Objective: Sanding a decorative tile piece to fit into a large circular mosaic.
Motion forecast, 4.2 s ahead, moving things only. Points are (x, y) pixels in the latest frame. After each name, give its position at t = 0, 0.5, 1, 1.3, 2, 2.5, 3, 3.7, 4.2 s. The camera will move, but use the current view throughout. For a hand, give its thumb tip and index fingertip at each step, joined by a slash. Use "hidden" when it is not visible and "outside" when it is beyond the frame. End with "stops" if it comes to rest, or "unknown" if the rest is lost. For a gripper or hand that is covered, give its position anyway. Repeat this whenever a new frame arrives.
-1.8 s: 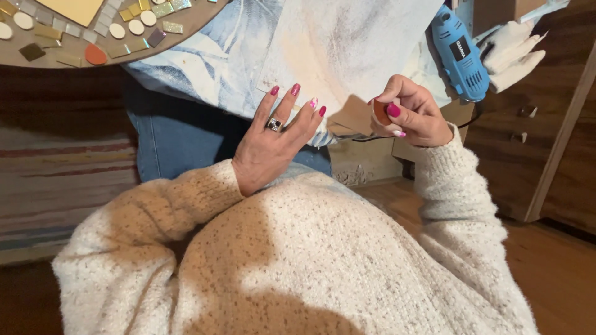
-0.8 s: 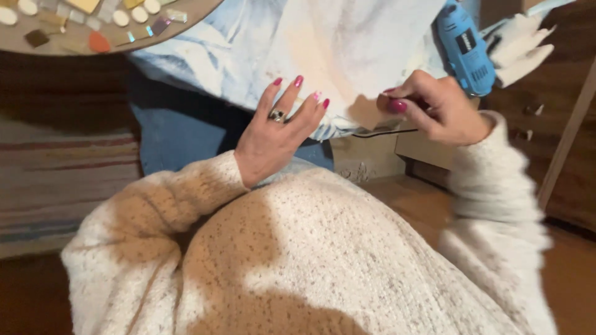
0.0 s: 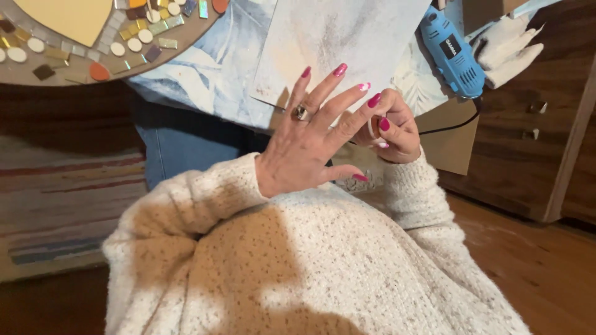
small rounded reddish-brown tile: (374, 127) (356, 102) (331, 90) (351, 77) (345, 63) (355, 78) (366, 95) (361, 96) (356, 105)
left hand: (373, 173)/(377, 103) (334, 176)/(347, 133) (308, 158)/(315, 116) (309, 157)/(317, 117) (308, 157)/(318, 116) (305, 158)/(313, 118) (353, 116)/(348, 53) (372, 111)/(354, 62) (359, 85)/(343, 112)
right hand: (383, 125)/(379, 114) (364, 101)/(365, 98) (346, 98)/(337, 90) (362, 77)/(365, 77) (360, 66)/(359, 62) (380, 115)/(374, 110) (378, 99)/(375, 84) (370, 101)/(370, 87) (362, 110)/(358, 98)

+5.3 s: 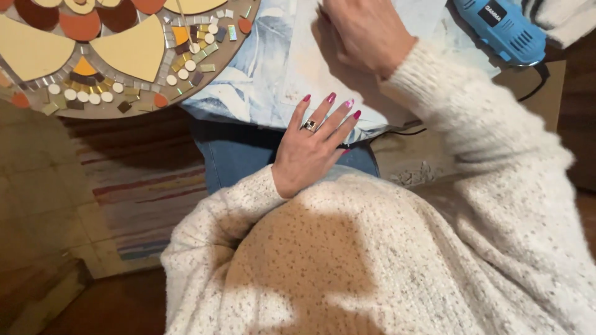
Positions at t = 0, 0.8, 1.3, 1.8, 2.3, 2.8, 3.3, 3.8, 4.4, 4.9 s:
small rounded reddish-brown tile: hidden (392, 103) (371, 86) (377, 95) (368, 99) (359, 103) (373, 69) (331, 26) (314, 49) (355, 74)
left hand: (346, 148)/(356, 111) (345, 148)/(355, 112) (344, 148)/(351, 112) (345, 146)/(343, 109) (366, 123)/(358, 76) (354, 97)/(356, 92) (347, 125)/(351, 97) (336, 154)/(353, 123) (310, 142)/(319, 109) (308, 138)/(317, 107)

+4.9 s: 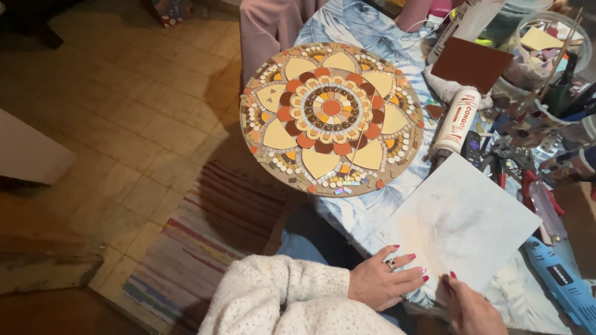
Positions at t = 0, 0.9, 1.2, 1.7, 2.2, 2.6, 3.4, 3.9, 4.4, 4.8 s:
small rounded reddish-brown tile: (446, 281) (444, 259) (438, 236) (435, 225) (451, 279) (438, 240) (449, 292) (440, 242) (440, 236) (451, 301)
left hand: (400, 297)/(424, 279) (408, 298)/(430, 281) (408, 296)/(430, 279) (406, 295)/(430, 279) (405, 297)/(429, 281) (408, 287)/(429, 274) (423, 293)/(435, 289) (415, 298)/(432, 292) stops
right hand: (455, 309)/(450, 282) (447, 279)/(447, 261) (435, 247)/(439, 247) (432, 235)/(435, 234) (457, 299)/(454, 280) (442, 257)/(440, 244) (457, 305)/(453, 294) (441, 249)/(442, 249) (438, 244)/(439, 249) (464, 315)/(457, 304)

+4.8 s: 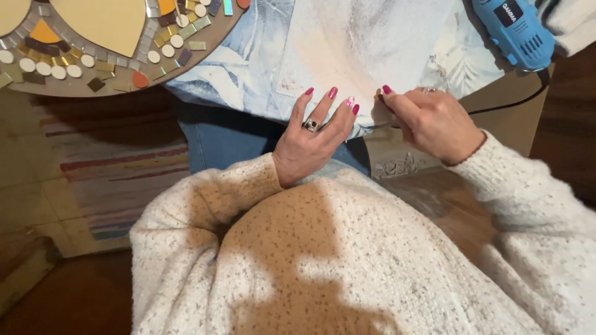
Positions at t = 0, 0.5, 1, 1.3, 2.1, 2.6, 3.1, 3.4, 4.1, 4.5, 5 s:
small rounded reddish-brown tile: (381, 97) (364, 75) (399, 97) (386, 92) (396, 98) (391, 105) (387, 108) (386, 96) (347, 49) (371, 88) (378, 109)
left hand: (339, 123)/(355, 107) (338, 127)/(354, 109) (337, 125)/(352, 107) (336, 125)/(352, 107) (364, 135)/(358, 97) (383, 110)/(381, 117) (360, 114)/(365, 110) (345, 147)/(354, 114) (334, 142)/(348, 114) (333, 135)/(345, 115) (328, 136)/(345, 115)
right hand: (399, 105)/(388, 96) (382, 81)/(368, 72) (410, 103)/(404, 95) (397, 97)/(394, 91) (408, 103)/(405, 95) (387, 111)/(393, 108) (396, 101)/(396, 96) (391, 95)/(397, 83) (356, 58)/(353, 50) (375, 89)/(377, 82) (388, 116)/(382, 107)

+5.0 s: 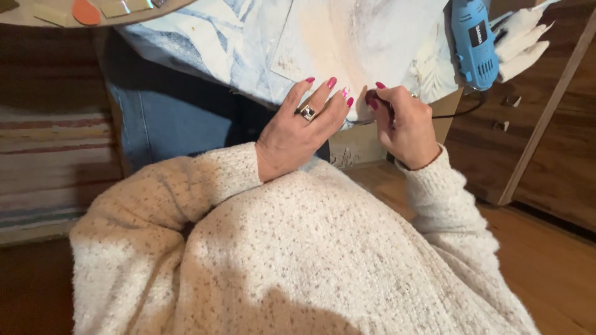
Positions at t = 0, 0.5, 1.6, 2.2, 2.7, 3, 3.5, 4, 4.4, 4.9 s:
small rounded reddish-brown tile: (372, 98) (382, 83) (359, 26) (402, 94) (382, 94) (355, 21) (373, 88) (379, 101) (386, 82) (357, 53)
right hand: (380, 107)/(379, 97) (386, 79)/(388, 66) (359, 33)/(369, 26) (401, 95)/(408, 85) (382, 90)/(391, 85) (356, 27)/(358, 19) (380, 86)/(381, 79) (381, 96)/(382, 92) (391, 80)/(399, 66) (361, 54)/(363, 40)

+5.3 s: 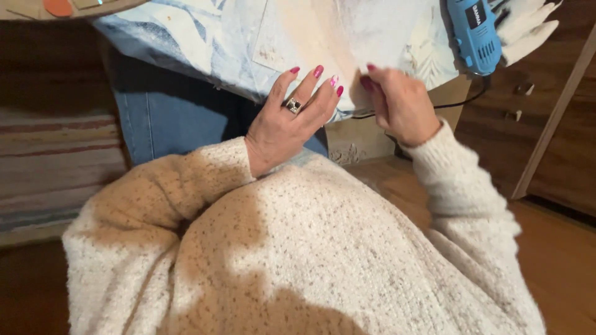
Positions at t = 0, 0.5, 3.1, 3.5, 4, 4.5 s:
small rounded reddish-brown tile: (367, 82) (352, 40) hidden (401, 83) (388, 80) (343, 18)
left hand: (311, 106)/(337, 86) (312, 107)/(338, 87) (331, 131)/(344, 89) (333, 133)/(344, 86) (330, 131)/(344, 86) (325, 127)/(340, 90)
right hand: (371, 79)/(370, 71) (357, 40)/(355, 31) unknown

